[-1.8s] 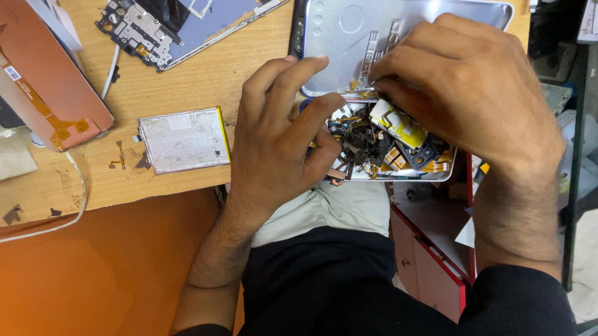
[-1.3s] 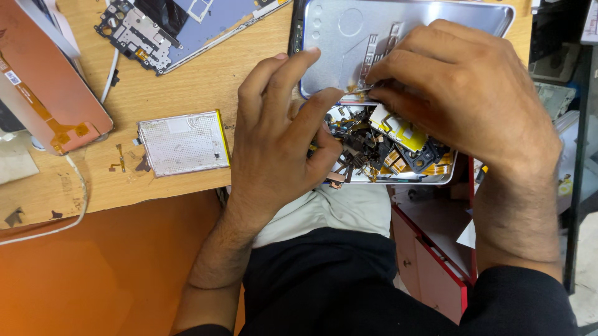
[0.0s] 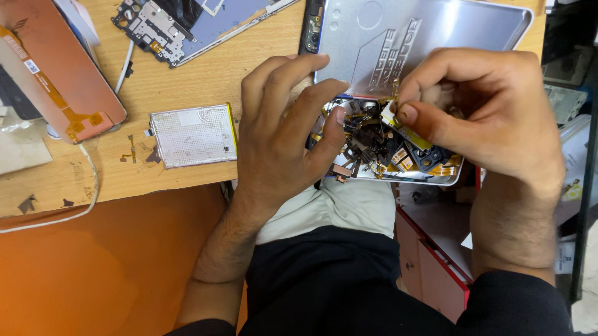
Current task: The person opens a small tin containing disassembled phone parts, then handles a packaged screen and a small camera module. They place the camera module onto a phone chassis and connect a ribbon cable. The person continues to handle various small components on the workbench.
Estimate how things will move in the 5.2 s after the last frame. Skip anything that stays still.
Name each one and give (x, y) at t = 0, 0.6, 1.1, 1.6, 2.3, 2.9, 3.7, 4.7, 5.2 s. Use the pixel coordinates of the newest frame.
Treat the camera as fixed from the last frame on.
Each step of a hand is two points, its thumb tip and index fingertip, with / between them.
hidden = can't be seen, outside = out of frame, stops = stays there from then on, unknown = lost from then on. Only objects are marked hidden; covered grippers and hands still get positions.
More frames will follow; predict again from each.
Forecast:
hinged metal parts tin: (402, 99) (407, 91) (398, 81) (386, 73) (385, 79) (391, 93) (401, 88) (414, 92) (440, 80)
left hand: (339, 111)/(337, 92) (329, 87)/(329, 78) (313, 82)/(311, 77) (304, 87)/(308, 80) (300, 86)/(306, 80) (301, 87)/(310, 81) (303, 90)/(312, 84) (322, 89)/(325, 41) (345, 78)/(348, 21)
right hand: (407, 110)/(405, 104) (405, 110)/(407, 99) (395, 115)/(383, 97) (374, 138)/(348, 120) (383, 138)/(360, 127) (352, 143)/(349, 121) (375, 131)/(400, 114) (406, 178)/(444, 144) (426, 172)/(435, 141)

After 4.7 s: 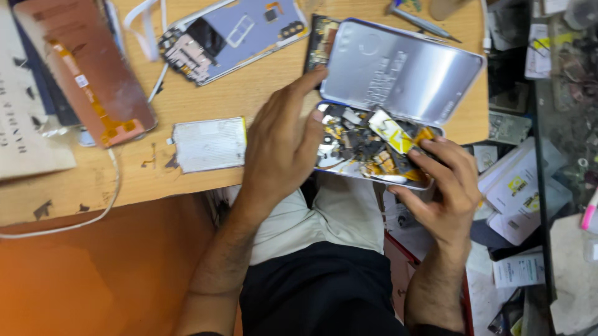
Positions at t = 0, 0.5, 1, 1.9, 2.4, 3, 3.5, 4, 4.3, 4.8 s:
hinged metal parts tin: (388, 112) (407, 103) (441, 92) (396, 134) (411, 151) (439, 213) hidden hidden hidden hidden
left hand: (316, 110)/(318, 73) (333, 102)/(333, 60) (373, 97)/(357, 44) (355, 151)/(360, 130) (372, 174)/(411, 119) (389, 181)/(432, 99) (394, 164)/(427, 98) (376, 156)/(404, 98) (382, 154)/(398, 96) (372, 149)/(395, 101)
right hand: (388, 186)/(415, 154) (404, 179)/(408, 151) (417, 172)/(453, 141) (409, 177)/(435, 156) (422, 178)/(434, 172) (470, 226)/(465, 208) (529, 219)/(528, 214) (573, 197)/(575, 192) (488, 255)/(516, 267) outside

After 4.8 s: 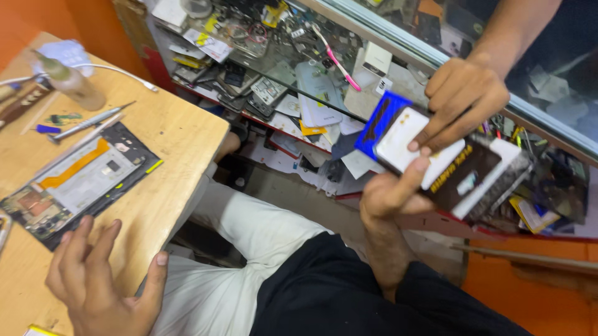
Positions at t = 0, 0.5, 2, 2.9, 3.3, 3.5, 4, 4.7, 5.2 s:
Flex Master pouch: (435, 157) (248, 232) (55, 319) (94, 249) (63, 277) (76, 284) (75, 277) (114, 273) (121, 236)
black and blue bubble-wrapped package: (439, 159) (255, 228) (170, 159) (142, 164) stops
left hand: (159, 253)/(114, 228) (243, 272)/(199, 245) (109, 320)/(112, 326) (143, 261)/(96, 263) (141, 255)/(11, 256) (149, 259)/(53, 242) (149, 262)/(60, 243) (165, 258)/(106, 237) (113, 287)/(47, 254)
right hand: (417, 162)/(449, 143) (256, 229)/(256, 208) (167, 148)/(152, 102) (138, 192)/(143, 192) (110, 230)/(132, 222) (98, 241)/(146, 224) (119, 245)/(146, 221) (188, 235)/(168, 238) (198, 208)/(160, 214)

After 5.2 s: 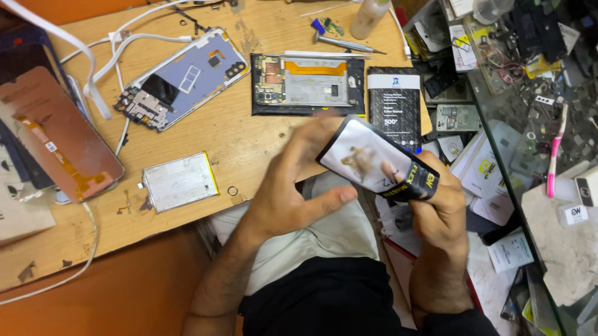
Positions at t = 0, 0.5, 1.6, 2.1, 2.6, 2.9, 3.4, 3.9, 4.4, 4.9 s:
Flex Master pouch: (377, 161) (358, 151) (340, 166) (340, 164) (334, 162) (334, 162) (329, 163) (318, 167) (347, 216) (353, 227)
left hand: (349, 194)/(338, 127) (334, 161)/(331, 129) (352, 199)/(344, 140) (355, 194)/(335, 131) (356, 196)/(330, 129) (356, 197)/(334, 129) (357, 197)/(327, 129) (350, 206)/(303, 133) (377, 234)/(320, 196) (350, 231)/(342, 227)
right hand: (407, 187)/(389, 166) (397, 179)/(386, 172) (357, 177)/(358, 165) (366, 169)/(369, 158) (367, 161)/(373, 155) (368, 161)/(374, 159) (370, 162)/(380, 160) (344, 137)/(346, 129) (351, 229)/(361, 204) (357, 224)/(364, 222)

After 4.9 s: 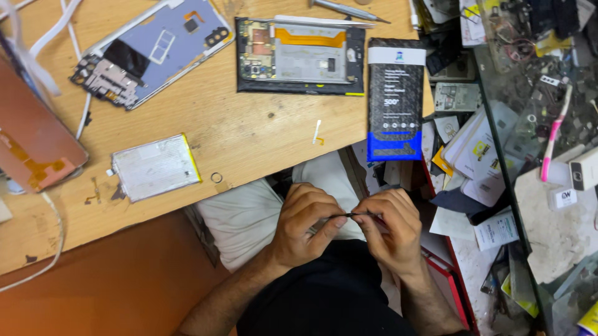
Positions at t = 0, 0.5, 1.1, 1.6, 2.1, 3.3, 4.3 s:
Flex Master pouch: (349, 216) (350, 208) (397, 189) hidden hidden hidden hidden
left hand: (346, 220)/(337, 216) (345, 210)/(340, 203) (345, 198)/(344, 182) (329, 197)/(343, 194) (346, 198)/(349, 188) (329, 120)/(330, 102) unknown
right hand: (353, 212)/(361, 210) (354, 209)/(359, 202) (418, 188)/(418, 185) (504, 239)/(503, 242) (512, 228)/(533, 234) (595, 77)/(592, 56) outside

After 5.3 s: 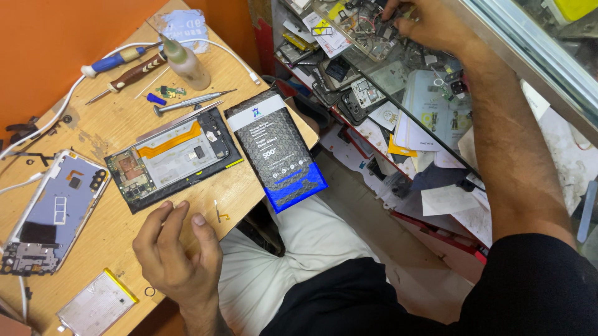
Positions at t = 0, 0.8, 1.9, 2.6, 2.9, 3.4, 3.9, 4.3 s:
small metal camera module: hidden hidden (275, 175) (226, 197) (224, 191) (229, 196) stops
left hand: (195, 215)/(182, 207) (196, 216)/(184, 208) (260, 221)/(228, 203) (224, 218)/(206, 203) (220, 214)/(208, 195) (226, 212)/(213, 194) (220, 212)/(213, 195) (218, 213)/(210, 196)
right hand: (396, 28)/(388, 19) (406, 17)/(409, 11) (282, 181)/(296, 167) (240, 210)/(239, 184) (236, 203)/(238, 180) (233, 205)/(240, 186) (230, 209)/(239, 188) (233, 205)/(240, 188)

